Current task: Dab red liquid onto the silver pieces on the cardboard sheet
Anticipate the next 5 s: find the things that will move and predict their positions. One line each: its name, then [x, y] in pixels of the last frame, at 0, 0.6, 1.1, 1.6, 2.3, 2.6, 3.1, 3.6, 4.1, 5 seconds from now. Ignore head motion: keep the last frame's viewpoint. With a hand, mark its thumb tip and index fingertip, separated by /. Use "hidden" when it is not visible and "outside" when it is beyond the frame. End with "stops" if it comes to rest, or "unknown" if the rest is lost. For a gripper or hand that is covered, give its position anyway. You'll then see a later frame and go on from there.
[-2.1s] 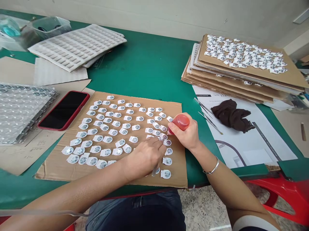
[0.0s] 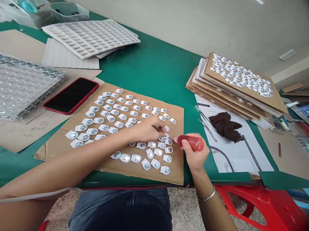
red squeeze bottle with needle tip: [190, 142] [190, 143] [189, 143] [189, 143] [188, 143] [187, 143] [187, 143] [203, 139] [213, 120] [206, 123]
metal tweezers: [157, 129] [158, 129] [158, 129] [158, 129] [158, 129] [158, 129] [158, 128] [156, 126] [157, 133] [164, 145]
left hand: [164, 135]/[164, 137] [164, 135]/[165, 137] [163, 135]/[165, 137] [163, 135]/[164, 137] [163, 135]/[164, 137] [163, 135]/[164, 137] [162, 135]/[164, 137] [166, 132]/[167, 134] [168, 136]/[167, 136] [169, 146]/[171, 149]
right hand: [183, 140]/[187, 137] [182, 142]/[186, 137] [181, 142]/[186, 137] [181, 142]/[185, 138] [180, 142]/[184, 138] [178, 142]/[183, 138] [177, 143]/[183, 138] [205, 137]/[203, 134] [215, 116]/[210, 114] [207, 118]/[200, 119]

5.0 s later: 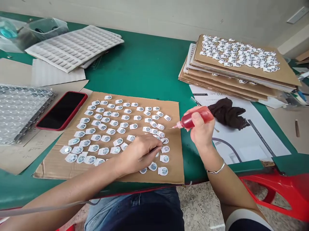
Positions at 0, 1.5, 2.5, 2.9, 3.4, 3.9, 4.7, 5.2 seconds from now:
red squeeze bottle with needle tip: [196, 118] [175, 128] [176, 125] [177, 125] [177, 127] [200, 134] [189, 147] [188, 147]
metal tweezers: [155, 148] [161, 165] [160, 165] [159, 165] [159, 164] [157, 144] [154, 143] [154, 143]
left hand: [160, 147]/[164, 150] [162, 158]/[162, 161] [161, 157]/[163, 159] [159, 157]/[162, 160] [161, 158]/[162, 161] [160, 144]/[160, 150] stops
right hand: [194, 113]/[190, 114] [164, 129]/[170, 128] [165, 126]/[171, 125] [166, 126]/[172, 126] [166, 131]/[172, 128] [187, 135]/[192, 125] [180, 145]/[186, 141] [179, 145]/[185, 141]

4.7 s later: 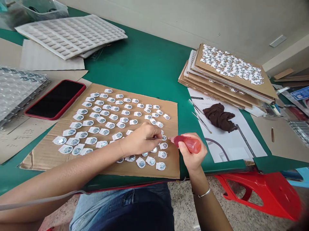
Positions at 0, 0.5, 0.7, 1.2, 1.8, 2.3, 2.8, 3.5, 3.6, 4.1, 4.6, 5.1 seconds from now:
metal tweezers: [154, 139] [154, 139] [154, 139] [155, 139] [155, 138] [155, 138] [155, 137] [154, 135] [153, 135] [152, 132] stops
right hand: [179, 141]/[184, 138] [178, 141]/[184, 137] [179, 142]/[184, 138] [175, 146]/[182, 140] [176, 146]/[182, 141] [177, 144]/[183, 140] [178, 145]/[183, 140] [177, 145]/[182, 140] [176, 145]/[182, 141] [175, 146]/[180, 140] [174, 146]/[180, 140] [184, 146]/[188, 141]

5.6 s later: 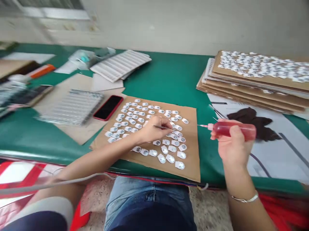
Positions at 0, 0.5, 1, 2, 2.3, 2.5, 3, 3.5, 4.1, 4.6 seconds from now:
red squeeze bottle with needle tip: [232, 131] [222, 129] [223, 129] [208, 131] [197, 132] [196, 133] [195, 133] [195, 133] [196, 132] [198, 133]
metal tweezers: [163, 128] [165, 147] [165, 146] [174, 159] [175, 167] [174, 167] stops
left hand: [171, 131]/[171, 132] [175, 148]/[178, 150] [172, 146]/[174, 148] [178, 156]/[176, 159] [180, 158]/[178, 161] [180, 158]/[178, 161] [180, 159]/[177, 162] [180, 159]/[177, 161] [179, 158]/[178, 160] [177, 158]/[177, 161]
right hand: [230, 125]/[224, 121] [222, 124]/[220, 122] [225, 126]/[222, 122] [207, 127]/[205, 125] [188, 132]/[191, 130] [186, 133]/[190, 130] [186, 133]/[190, 131] [185, 132]/[190, 131] [187, 130]/[192, 129] [187, 132]/[194, 130]

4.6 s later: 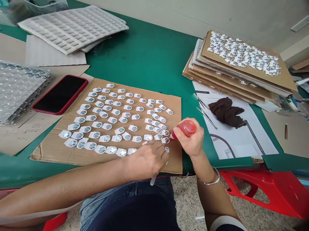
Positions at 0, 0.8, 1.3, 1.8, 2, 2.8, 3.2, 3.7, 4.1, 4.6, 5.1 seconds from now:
red squeeze bottle with needle tip: [184, 129] [196, 144] [193, 142] [193, 144] [193, 144] [193, 145] [193, 144] [192, 145] [192, 145] stops
metal tweezers: [158, 165] [156, 147] [155, 147] [155, 147] [155, 147] [155, 145] [155, 145] [154, 145] [154, 144] [153, 144] [154, 140]
left hand: [161, 157]/[161, 160] [164, 146]/[164, 153] [163, 146]/[164, 152] [162, 146]/[164, 153] [162, 146]/[164, 152] [161, 146]/[164, 151] [160, 146]/[164, 150] [161, 146]/[164, 150] [161, 145]/[164, 149] [160, 145]/[163, 148] [160, 143]/[163, 145]
right hand: [173, 128]/[181, 126] [187, 140]/[194, 138] [184, 139]/[191, 137] [183, 140]/[190, 137] [183, 141]/[191, 138] [184, 142]/[191, 139] [184, 142]/[190, 139] [184, 142]/[190, 139] [184, 143]/[189, 139] stops

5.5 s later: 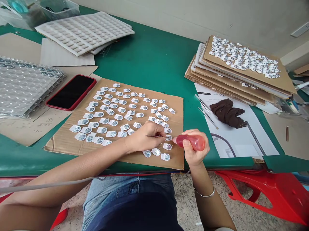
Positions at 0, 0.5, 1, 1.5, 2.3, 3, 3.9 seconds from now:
red squeeze bottle with needle tip: [191, 142] [190, 141] [217, 140] [219, 139] [221, 138] stops
metal tweezers: [157, 136] [157, 136] [153, 130] [151, 131] [159, 131] [163, 131] [150, 150]
left hand: [163, 139]/[166, 142] [163, 139]/[165, 142] [165, 133]/[164, 133] [165, 136]/[166, 133] [169, 136]/[170, 136] [169, 135]/[172, 137] [163, 147]/[167, 143]
right hand: [183, 140]/[188, 136] [182, 140]/[188, 136] [226, 138]/[215, 136] [235, 137]/[222, 132] [234, 137]/[221, 132] [233, 137]/[221, 132] [234, 138]/[226, 133]

